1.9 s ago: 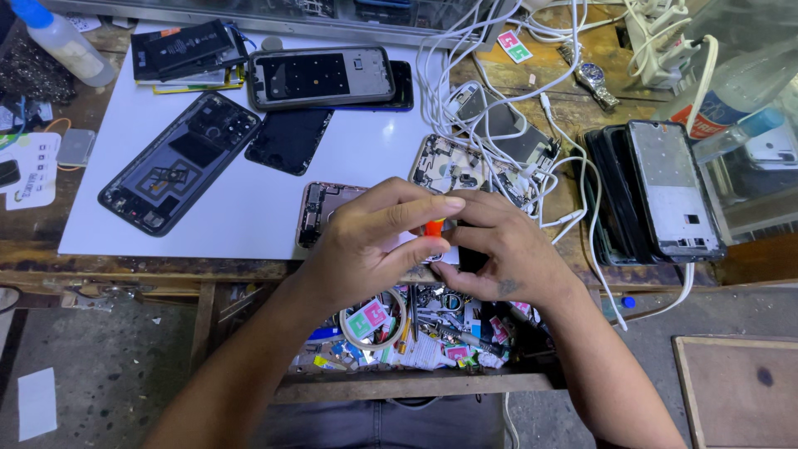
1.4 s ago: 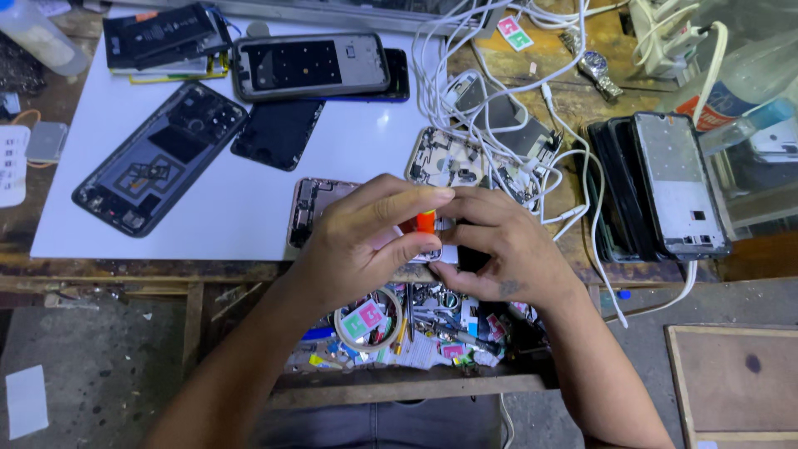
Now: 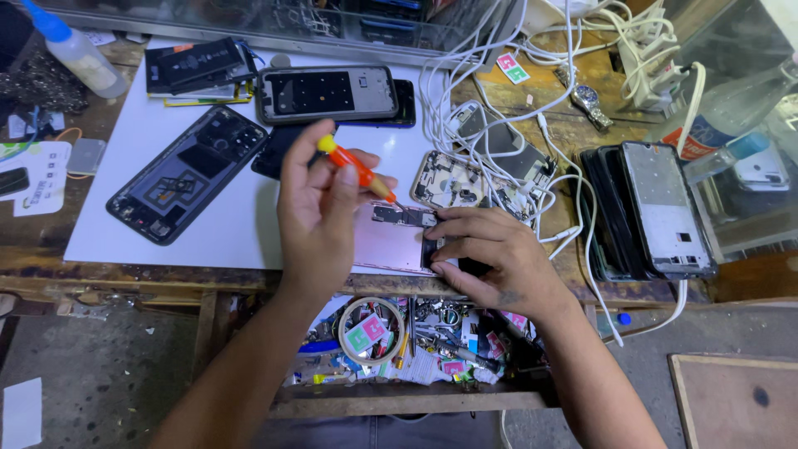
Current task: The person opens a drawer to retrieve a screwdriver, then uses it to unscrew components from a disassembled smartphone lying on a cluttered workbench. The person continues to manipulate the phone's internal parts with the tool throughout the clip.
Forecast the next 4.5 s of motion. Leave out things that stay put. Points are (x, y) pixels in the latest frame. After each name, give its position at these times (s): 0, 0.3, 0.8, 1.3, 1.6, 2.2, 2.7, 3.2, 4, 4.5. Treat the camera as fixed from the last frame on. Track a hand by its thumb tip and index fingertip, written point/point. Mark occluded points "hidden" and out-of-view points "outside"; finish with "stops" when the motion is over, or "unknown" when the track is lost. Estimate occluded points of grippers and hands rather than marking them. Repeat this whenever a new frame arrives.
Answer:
orange screwdriver with yellow cap: (367, 178) (354, 169) (355, 165) (392, 158) (399, 173) (400, 176) (400, 175) (416, 187) (412, 186) (407, 190)
left hand: (350, 174)/(334, 129) (331, 158)/(313, 119) (331, 156)/(312, 115) (398, 165)/(389, 104) (403, 181)/(404, 122) (404, 187)/(411, 136) (405, 189)/(418, 139) (433, 210)/(448, 163) (422, 193)/(438, 156) (428, 197)/(436, 160)
right hand: (441, 268)/(442, 259) (425, 265)/(425, 254) (428, 259)/(415, 237) (427, 261)/(414, 218) (430, 262)/(413, 235) stops

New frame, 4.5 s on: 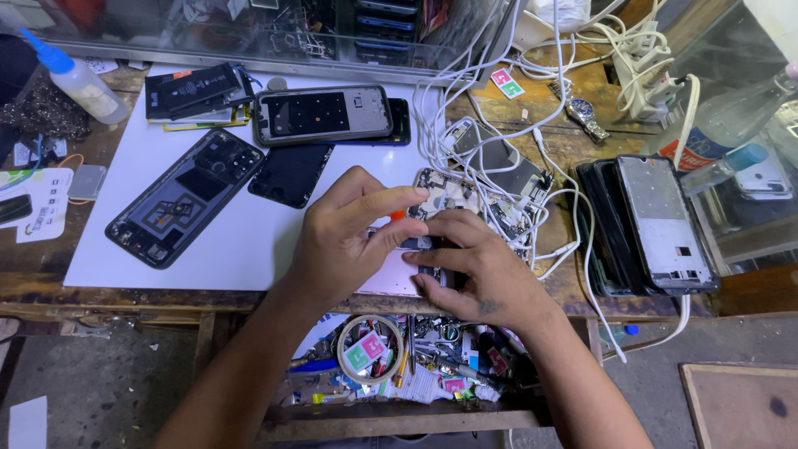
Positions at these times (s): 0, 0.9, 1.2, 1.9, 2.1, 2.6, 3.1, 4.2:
orange screwdriver with yellow cap: (398, 216) (408, 225) (408, 223) (407, 221) (401, 218) (402, 216) (406, 226) (412, 231)
left hand: (419, 223)/(425, 187) (415, 218)/(427, 194) (412, 222)/(428, 198) (409, 224)/(420, 194) (404, 225)/(416, 192) (394, 217)/(417, 178) (403, 225)/(423, 199) (401, 234)/(430, 206)
right hand: (422, 285)/(407, 260) (420, 246)/(414, 222) stops

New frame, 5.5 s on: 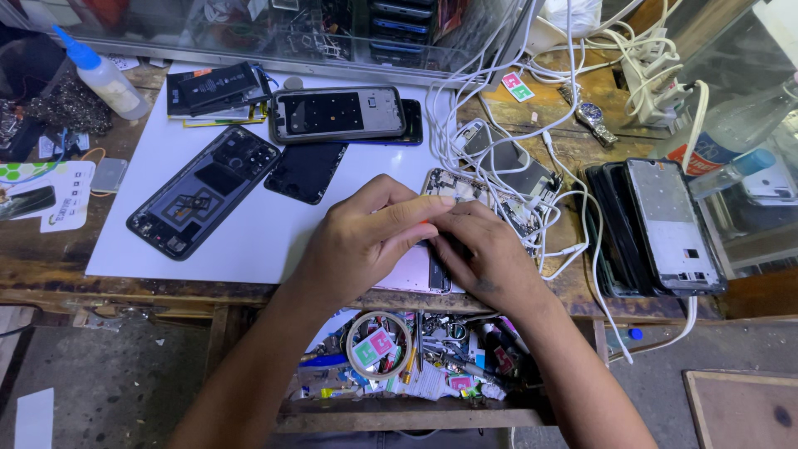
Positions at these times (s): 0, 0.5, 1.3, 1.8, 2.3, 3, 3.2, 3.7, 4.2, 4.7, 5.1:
orange screwdriver with yellow cap: (425, 224) (412, 207) (412, 205) (328, 163) (358, 166) (388, 186) (390, 188) (396, 190) (402, 192) (414, 195) (423, 194)
left hand: (432, 234)/(448, 197) (416, 218)/(432, 178) (413, 215)/(416, 173) (326, 161)/(299, 118) (369, 174)/(341, 115) (396, 194)/(386, 138) (394, 197)/(394, 146) (400, 195)/(404, 151) (407, 200)/(411, 161) (419, 204)/(437, 158) (439, 204)/(443, 162)
right hand: (436, 243)/(430, 218) (434, 242)/(424, 216) (427, 250)/(427, 232) (427, 251)/(427, 239) (423, 256)/(432, 246) (420, 258)/(426, 231) (420, 258)/(420, 224) (425, 258)/(425, 240) stops

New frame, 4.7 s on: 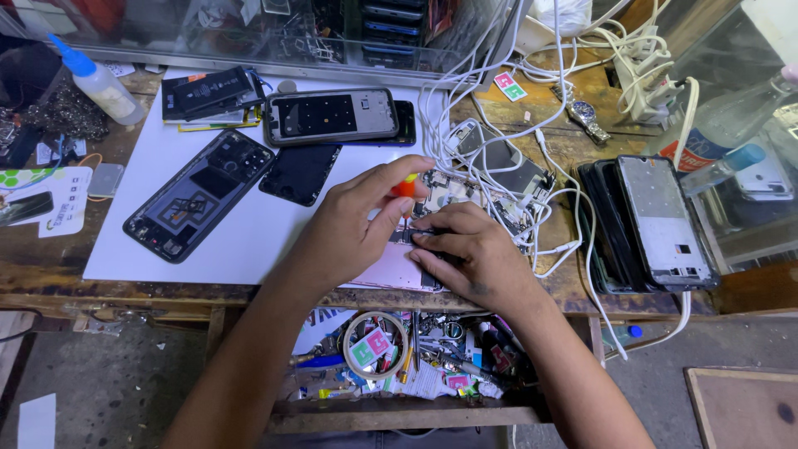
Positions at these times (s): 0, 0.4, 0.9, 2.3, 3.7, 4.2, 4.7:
left hand: (410, 206)/(427, 160) (430, 206)/(433, 164) (413, 191)/(428, 158) (417, 200)/(430, 170) (402, 193)/(414, 167) (396, 189)/(409, 154) (394, 190)/(405, 152)
right hand: (418, 259)/(418, 241) (418, 261)/(419, 239) (418, 261)/(419, 243) (413, 264)/(421, 222) (412, 262)/(418, 227) (413, 262)/(418, 227) (419, 252)/(418, 235)

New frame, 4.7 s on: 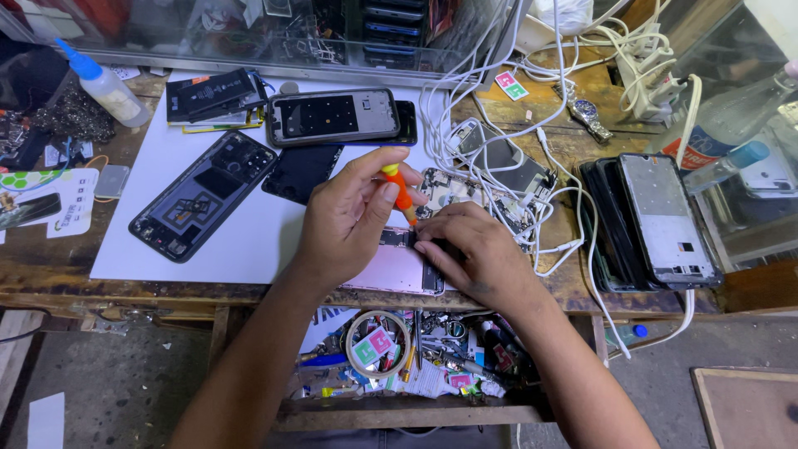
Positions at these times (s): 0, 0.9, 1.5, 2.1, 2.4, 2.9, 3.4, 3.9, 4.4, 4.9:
orange screwdriver with yellow cap: (403, 196) (395, 194) (400, 201) (408, 205) (409, 216) (413, 217) (405, 208) (404, 211) (412, 212) (412, 213)
left hand: (394, 190)/(404, 152) (392, 188)/(400, 150) (397, 191)/(410, 158) (423, 218)/(425, 178) (425, 227)/(429, 194) (421, 218)/(431, 187) (419, 211)/(425, 183) (417, 217)/(424, 187) (424, 221)/(434, 191) (427, 223)/(439, 192)
right hand: (419, 252)/(419, 235) (411, 273)/(420, 253) (410, 285)/(417, 245) stops

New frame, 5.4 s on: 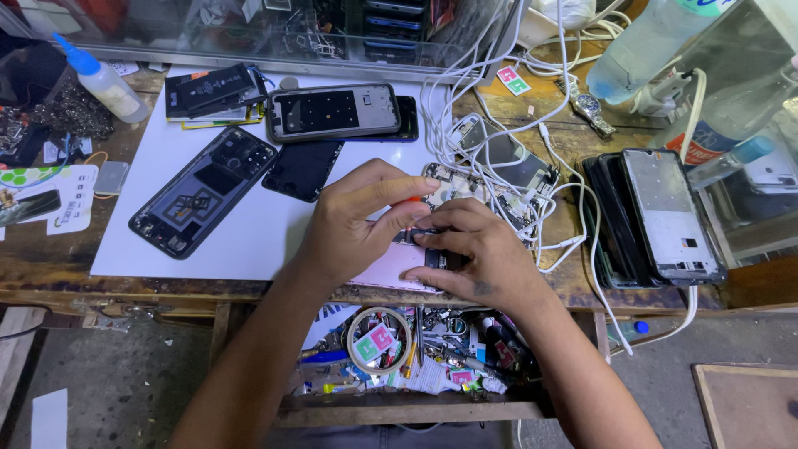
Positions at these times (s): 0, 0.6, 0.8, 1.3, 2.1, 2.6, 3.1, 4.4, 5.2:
left hand: (423, 211)/(431, 183) (425, 216)/(431, 186) (415, 202)/(431, 181) (423, 211)/(432, 185) (426, 217)/(432, 184) (417, 208)/(432, 182) (416, 207)/(430, 182) (415, 219)/(430, 182) (414, 209)/(423, 168)

